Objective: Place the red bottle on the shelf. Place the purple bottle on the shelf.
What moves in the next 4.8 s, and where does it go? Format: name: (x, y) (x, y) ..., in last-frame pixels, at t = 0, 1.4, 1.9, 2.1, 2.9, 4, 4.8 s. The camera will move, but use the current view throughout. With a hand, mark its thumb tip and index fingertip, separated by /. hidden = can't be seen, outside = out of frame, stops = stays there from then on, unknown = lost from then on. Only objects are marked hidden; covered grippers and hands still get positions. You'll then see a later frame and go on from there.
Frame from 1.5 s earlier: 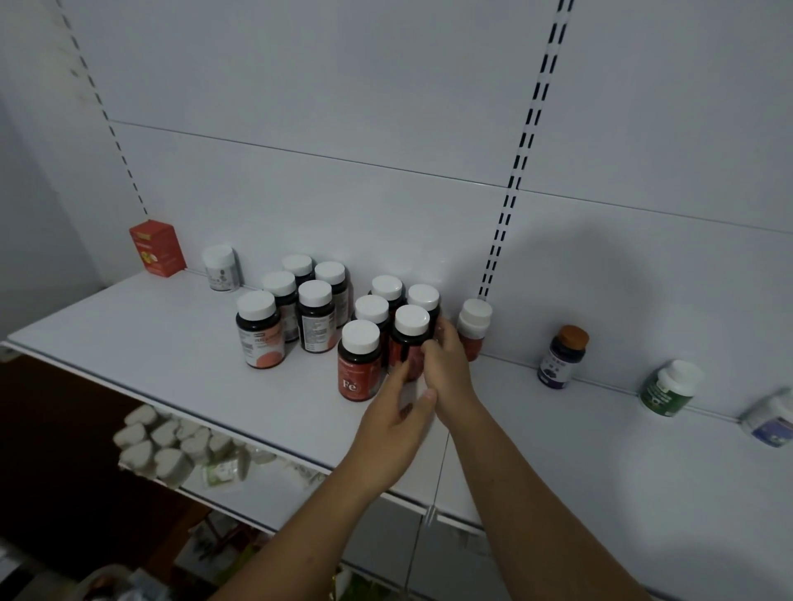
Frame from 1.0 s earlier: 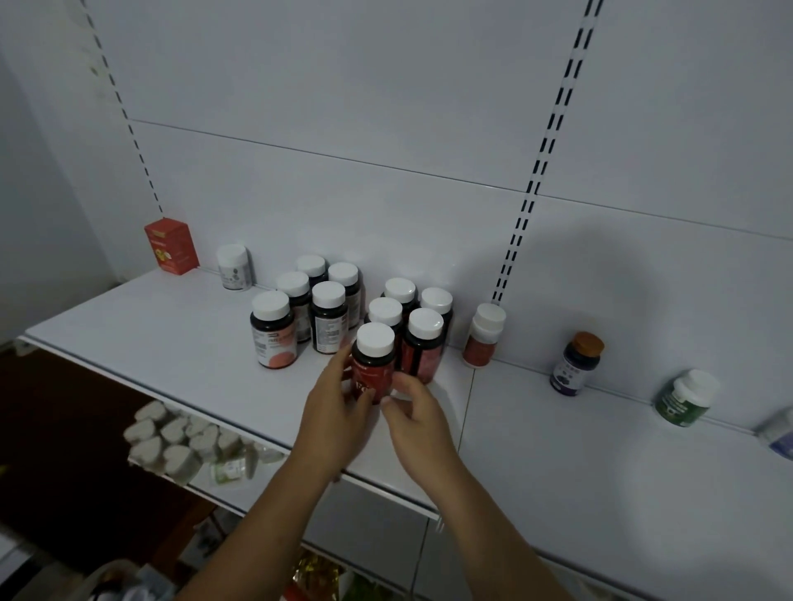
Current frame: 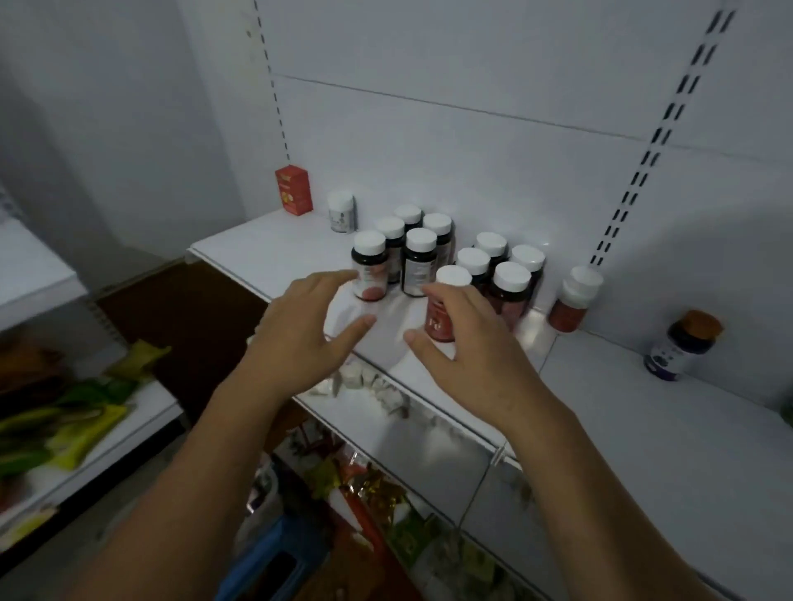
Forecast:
purple bottle with copper cap: hidden (191, 527) (181, 525) (142, 505) (273, 391) outside (731, 424)
purple bottle with copper cap: hidden (227, 485) (232, 482) (216, 463) (334, 409) outside (771, 421)
left hand: (370, 314)/(355, 270) (190, 553)/(184, 520) (185, 537)/(182, 520) (163, 501)/(161, 494) (271, 356)/(301, 360) outside (708, 415)/(712, 380)
right hand: (408, 331)/(421, 286) (214, 509)/(239, 480) (230, 501)/(236, 480) (213, 480)/(223, 462) (334, 408)/(351, 383) outside (744, 420)/(754, 390)

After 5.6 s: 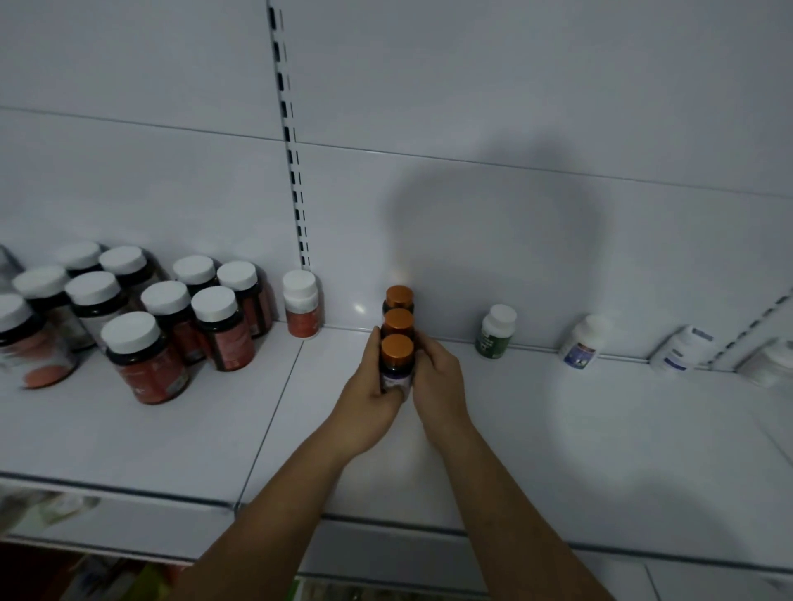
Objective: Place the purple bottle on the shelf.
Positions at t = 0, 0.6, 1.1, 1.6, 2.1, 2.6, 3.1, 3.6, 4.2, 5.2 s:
purple bottle with copper cap: outside outside outside outside outside outside outside outside outside (470, 403)
purple bottle with copper cap: outside outside outside outside outside outside outside outside outside (486, 371)
left hand: (400, 392)/(387, 322) (398, 392)/(390, 328) (391, 369)/(352, 313) (90, 536)/outside outside outside outside outside outside (483, 428)/(481, 382)
right hand: (416, 350)/(397, 330) (421, 358)/(401, 348) (437, 346)/(429, 312) (108, 538)/(85, 410) outside outside outside outside outside (480, 385)/(482, 358)

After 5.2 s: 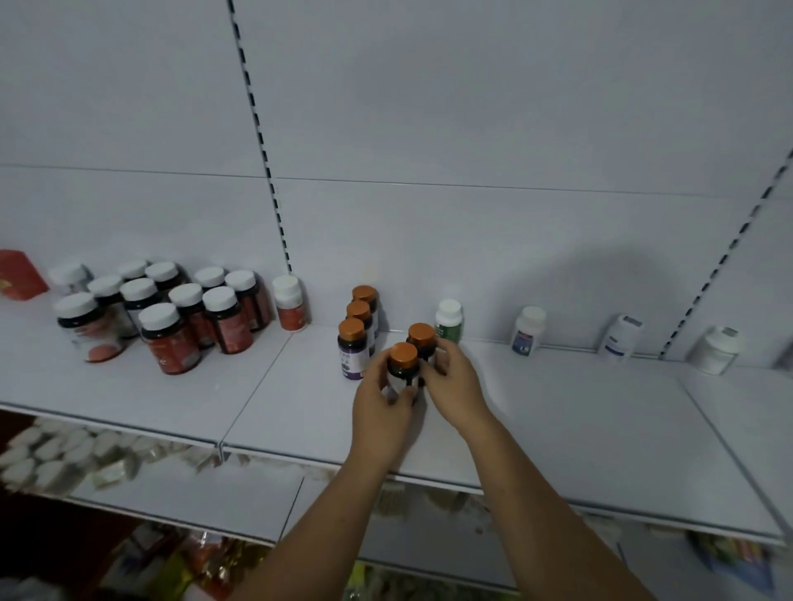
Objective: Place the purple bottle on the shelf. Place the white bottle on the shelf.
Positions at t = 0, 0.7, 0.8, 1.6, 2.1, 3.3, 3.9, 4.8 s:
purple bottle with copper cap: (403, 369) (401, 349) (400, 339) (389, 326) (389, 326) hidden hidden hidden
purple bottle with copper cap: (423, 347) (414, 327) (408, 317) (398, 305) stops
left hand: (411, 389)/(404, 348) (408, 362)/(423, 352) (408, 351)/(423, 347) (401, 343)/(422, 340) (399, 343)/(413, 333) outside outside outside
right hand: (420, 360)/(421, 337) (408, 349)/(408, 325) (402, 341)/(404, 318) (390, 333)/(389, 327) (399, 331)/(388, 329) outside outside outside

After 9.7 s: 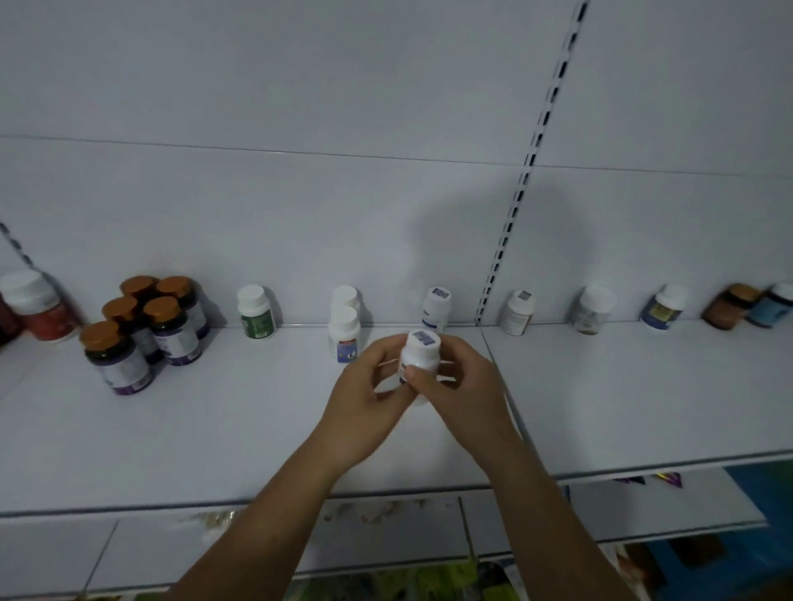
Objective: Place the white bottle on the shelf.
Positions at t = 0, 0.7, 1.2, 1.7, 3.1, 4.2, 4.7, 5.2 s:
white bottle with blue stripe: (420, 359) (443, 330) stops
white bottle with green label: hidden hidden hidden hidden hidden outside outside (58, 524)
white bottle with green label: hidden hidden hidden hidden outside outside outside (132, 502)
left hand: (421, 379)/(417, 337) (411, 410)/(392, 362) (393, 400)/(377, 359) (185, 421)/(145, 378) outside outside outside (26, 530)/(45, 468)
right hand: (409, 369)/(421, 336) (433, 344)/(444, 318) (432, 349)/(448, 316) (250, 402)/(245, 338) outside outside outside (98, 512)/(135, 442)

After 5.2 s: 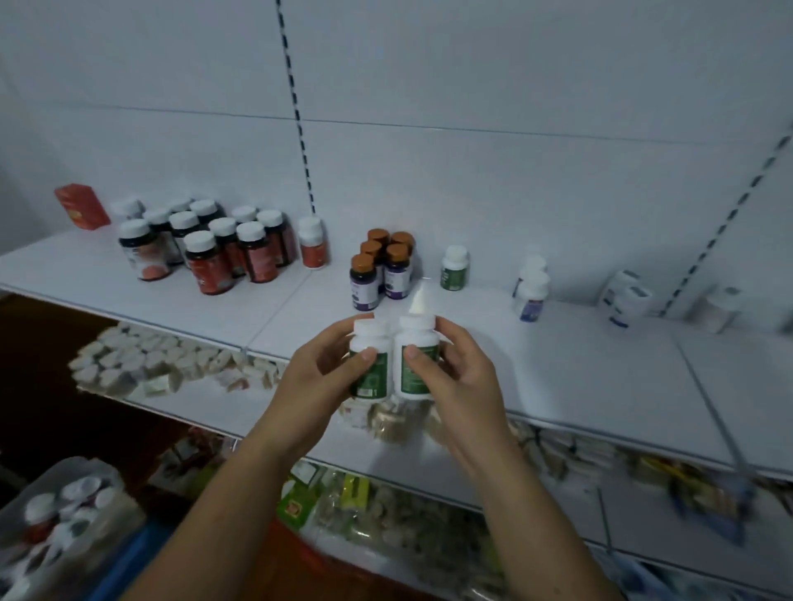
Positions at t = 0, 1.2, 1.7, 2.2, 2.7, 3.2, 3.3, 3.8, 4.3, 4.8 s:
white bottle with green label: (369, 361) (446, 294) (446, 300) (446, 300) hidden hidden hidden hidden hidden hidden
white bottle with green label: (416, 357) (453, 270) (451, 273) (451, 273) hidden hidden hidden hidden hidden hidden
white bottle with shiny red label: hidden hidden hidden hidden hidden outside outside (30, 518) outside outside
left hand: (367, 352)/(371, 323) (453, 309)/(461, 280) (443, 290)/(430, 251) (163, 371)/(132, 331) outside outside outside (10, 581)/outside outside outside
right hand: (407, 352)/(424, 319) (457, 291)/(450, 271) (465, 281)/(469, 253) (198, 367)/(193, 320) outside outside/(3, 484) outside/(17, 486) (22, 529)/(42, 500) outside/(2, 490) outside

